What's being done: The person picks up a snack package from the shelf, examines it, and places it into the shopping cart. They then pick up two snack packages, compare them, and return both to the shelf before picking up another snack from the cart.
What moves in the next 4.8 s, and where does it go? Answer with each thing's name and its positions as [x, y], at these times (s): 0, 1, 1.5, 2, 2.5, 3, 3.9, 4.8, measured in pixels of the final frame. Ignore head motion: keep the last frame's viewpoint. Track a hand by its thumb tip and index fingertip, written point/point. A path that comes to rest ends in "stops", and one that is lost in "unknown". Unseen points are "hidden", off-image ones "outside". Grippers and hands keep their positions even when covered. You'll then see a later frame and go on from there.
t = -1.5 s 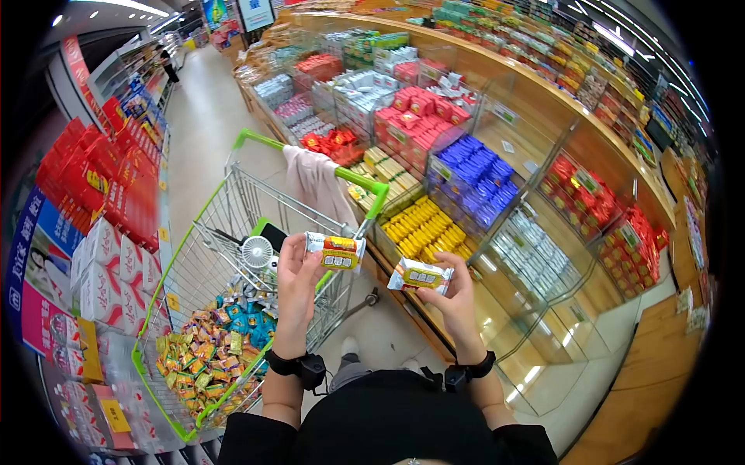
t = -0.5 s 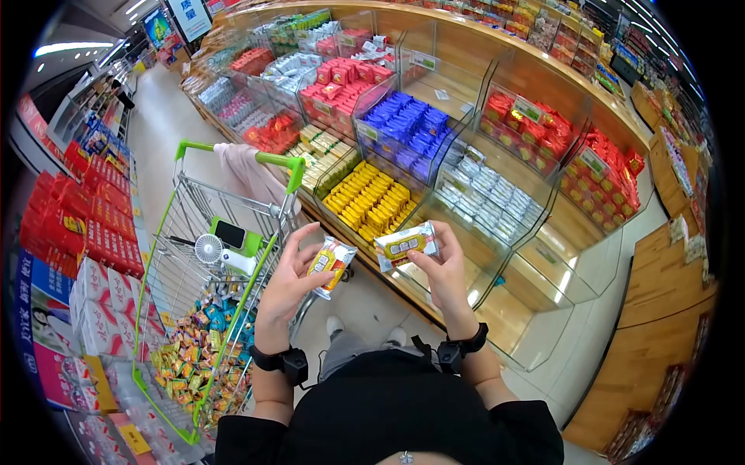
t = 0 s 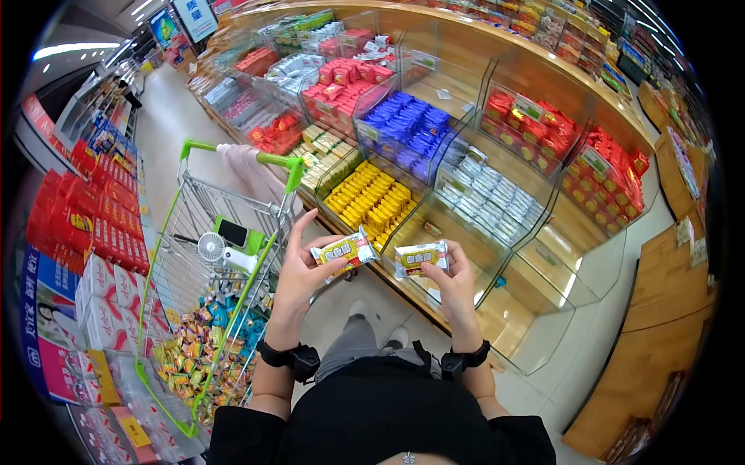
silver and yellow snack pack: [342, 252] [469, 189] [489, 158] [513, 109] [494, 172] hidden hidden hidden
silver and yellow snack pack: [420, 259] [479, 182] [495, 151] [517, 104] [497, 169] hidden hidden hidden
left hand: [346, 261]/[317, 211] [463, 193]/[470, 164] [481, 163]/[489, 140] [509, 113]/[516, 98] [493, 165]/[488, 169] [484, 170]/[482, 173] [477, 158]/[469, 156] [482, 156]/[473, 158]
right hand: [425, 261]/[435, 241] [473, 203]/[490, 183] [489, 167]/[506, 150] [512, 116]/[521, 104] [503, 180]/[506, 176] [493, 192]/[499, 189] [482, 178]/[489, 171] [480, 165]/[484, 156]

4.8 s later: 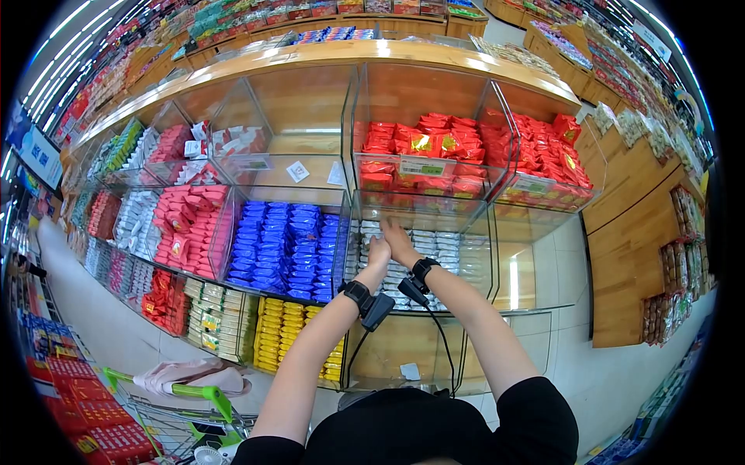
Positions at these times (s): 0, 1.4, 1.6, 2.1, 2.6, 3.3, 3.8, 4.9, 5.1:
left hand: [381, 232]/[371, 231] [387, 234]/[391, 234] [398, 247]/[404, 242] [362, 351]/[367, 347] [354, 414]/[361, 410] outside outside [253, 454]/[255, 451] [258, 450]/[260, 446]
right hand: [384, 239]/[382, 224] [403, 240]/[393, 230] [415, 241]/[407, 232] [423, 354]/[418, 347] [413, 421]/[407, 416] outside outside outside outside

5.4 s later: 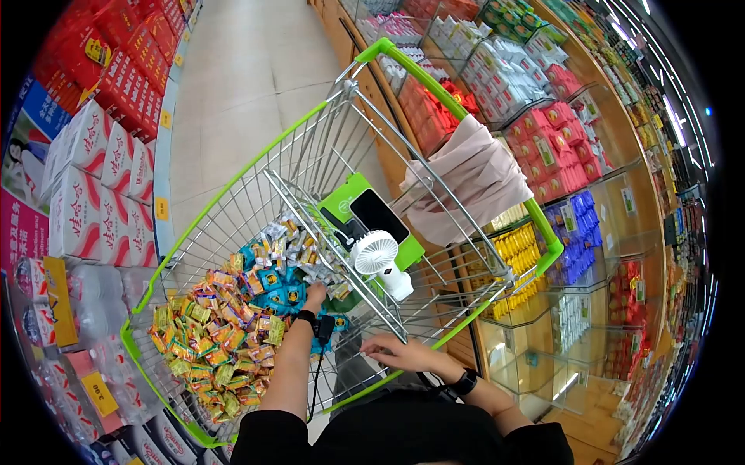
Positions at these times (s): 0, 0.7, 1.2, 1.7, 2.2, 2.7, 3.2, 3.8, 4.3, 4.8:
silver and yellow snack pack: hidden [329, 300] [323, 310] [343, 359] [374, 378] [420, 384] [455, 373] [450, 350] [454, 323] [475, 313]
left hand: [324, 282]/[323, 278] [326, 295]/[326, 293] [319, 306]/[323, 304] [327, 368]/[336, 348] [327, 393]/[329, 365] [313, 361]/[320, 344] [314, 331]/[323, 318] [322, 287]/[323, 287] [335, 290]/[333, 291] [348, 295]/[344, 288]
right hand: [373, 354]/[365, 346] [372, 357]/[364, 349] [372, 373]/[361, 365] [370, 386]/[352, 380] [384, 392]/[386, 372] [415, 399]/[433, 365] [456, 378]/[484, 338] [452, 355]/[480, 314] [454, 330]/[478, 294] [476, 320]/[496, 294]

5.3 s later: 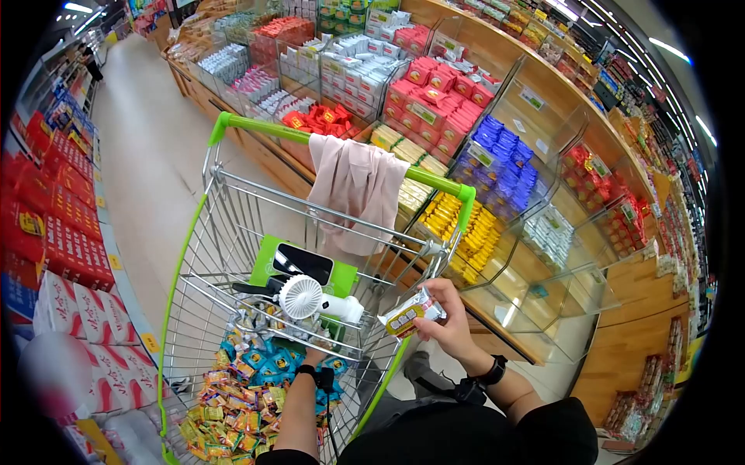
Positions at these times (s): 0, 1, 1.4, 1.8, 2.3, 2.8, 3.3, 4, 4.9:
silver and yellow snack pack: [412, 314] [456, 310] [486, 307] [525, 299] [567, 298] [581, 295] [588, 293] [608, 298] [621, 248]
silver and yellow snack pack: hidden hidden [280, 365] [186, 391] [397, 453] [565, 325] [585, 316] [604, 307] [618, 252]
left hand: [328, 342]/[324, 340] [322, 342]/[320, 341] [284, 369]/[284, 367] [200, 391]/[192, 381] [415, 461]/outside [556, 352]/[564, 318] [577, 334]/[583, 300] [599, 313]/[605, 295] [611, 249]/[618, 234]
right hand: [415, 319]/[422, 284] [458, 313]/[467, 286] [490, 311]/[496, 279] [530, 300]/[534, 267] [569, 303]/[576, 269] [585, 297]/[591, 269] [592, 297]/[591, 278] [606, 315]/[608, 292] [616, 263]/[622, 249]

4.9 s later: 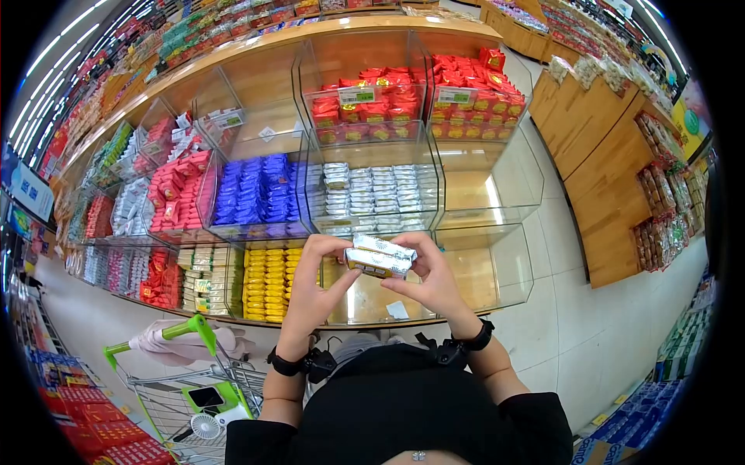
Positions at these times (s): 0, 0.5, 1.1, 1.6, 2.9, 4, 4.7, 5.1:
silver and yellow snack pack: [384, 248] [357, 175] [342, 107] [352, 157] hidden hidden hidden hidden
silver and yellow snack pack: [377, 263] [350, 188] [341, 115] [351, 161] hidden hidden hidden hidden
left hand: [356, 273]/[348, 244] [330, 199]/[320, 168] [328, 124]/[326, 99] [347, 165]/[343, 154] [357, 191]/[352, 192] [359, 192]/[348, 192] [352, 182]/[340, 174] [341, 179]/[349, 173]
right hand: [385, 282]/[394, 240] [361, 205]/[370, 167] [349, 123]/[353, 104] [361, 167]/[361, 154] [350, 186]/[351, 179] [347, 186]/[352, 185] [355, 180]/[357, 175] [368, 206]/[365, 197]

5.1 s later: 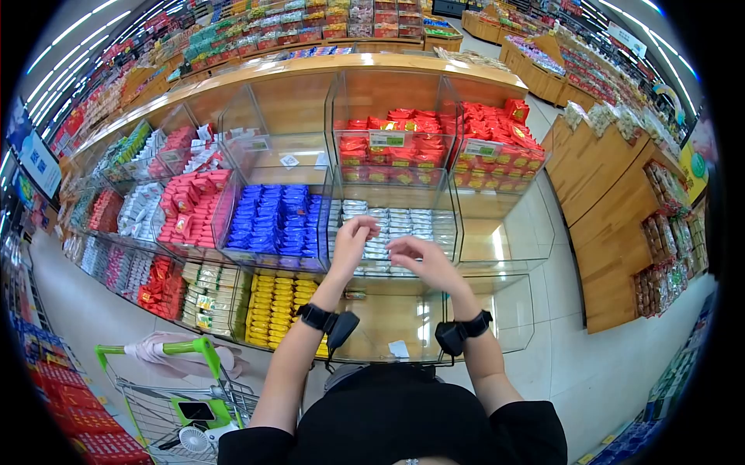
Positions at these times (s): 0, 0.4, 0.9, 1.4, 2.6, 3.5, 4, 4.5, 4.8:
left hand: [366, 224]/[374, 218] [372, 302]/[380, 299] [351, 374]/[359, 368] [309, 427]/[312, 418] outside [227, 454]/[231, 453] [243, 445]/[239, 442] [248, 441]/[244, 439] [243, 439]/[243, 437]
right hand: [394, 256]/[390, 247] [398, 327]/[391, 318] [389, 388]/[381, 381] [354, 425]/[342, 420] outside outside outside outside outside

